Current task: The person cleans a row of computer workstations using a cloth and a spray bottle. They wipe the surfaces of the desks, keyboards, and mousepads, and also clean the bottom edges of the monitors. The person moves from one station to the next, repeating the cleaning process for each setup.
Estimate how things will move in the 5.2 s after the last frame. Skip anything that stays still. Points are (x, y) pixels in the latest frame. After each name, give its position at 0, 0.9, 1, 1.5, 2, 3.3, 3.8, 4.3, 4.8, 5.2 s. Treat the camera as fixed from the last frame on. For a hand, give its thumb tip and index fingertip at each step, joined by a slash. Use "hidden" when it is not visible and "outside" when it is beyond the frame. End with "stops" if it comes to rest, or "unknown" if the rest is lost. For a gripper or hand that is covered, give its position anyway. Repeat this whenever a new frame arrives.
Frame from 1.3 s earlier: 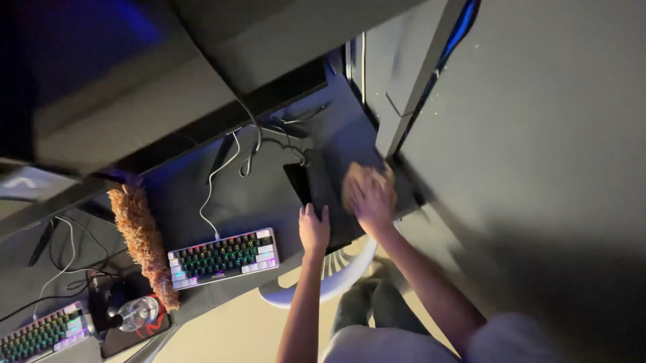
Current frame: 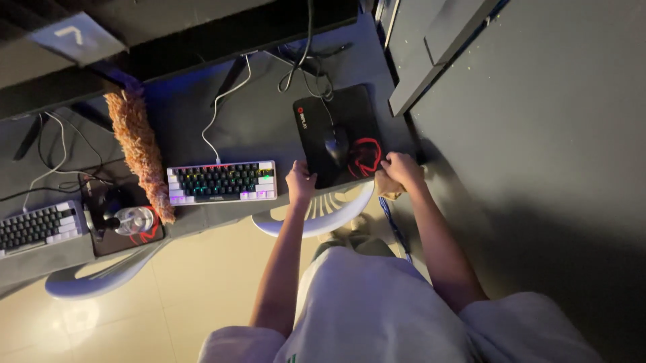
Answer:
tan cleaning cloth: (390, 184) (401, 185) (399, 185) (389, 185) (389, 178) (306, 168) (306, 172) (312, 216) (314, 211) (311, 209)
black mousepad with red logo: (338, 136) (334, 140) (334, 140) (330, 138) (329, 138) (321, 162) stops
white and black backlit keyboard: (221, 183) (221, 183) (221, 183) (221, 183) (221, 183) (253, 178) (250, 179) (247, 174) (248, 179) (245, 186)
left hand: (314, 173)/(306, 165) (313, 188)/(303, 178) (314, 189)/(303, 179) (327, 190)/(328, 187) (327, 189)/(328, 189) (222, 206)/(198, 202) (224, 205)/(204, 201) (239, 211)/(213, 204) (232, 208)/(204, 206) (236, 213)/(210, 213)
right hand: (381, 162)/(387, 160) (379, 164)/(388, 169) (379, 164)/(388, 169) (363, 182)/(364, 174) (366, 179)/(368, 172) (289, 188)/(263, 153) (288, 196)/(263, 158) (296, 195)/(303, 177) (301, 194)/(306, 173) (298, 192)/(302, 182)

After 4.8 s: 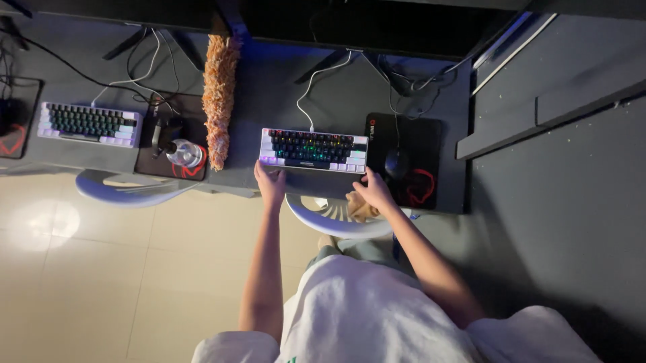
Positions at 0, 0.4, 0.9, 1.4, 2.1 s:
tan cleaning cloth: (359, 206) (358, 202) (365, 204) (348, 203) (226, 211)
left hand: (283, 171)/(259, 159) (285, 177)/(261, 167) (282, 172)/(264, 160) (287, 186)/(270, 168) (212, 213)/(216, 204)
right hand: (354, 185)/(365, 167) (353, 181)/(358, 174) (361, 182)/(367, 172) (345, 184)/(351, 175) (234, 191)/(224, 188)

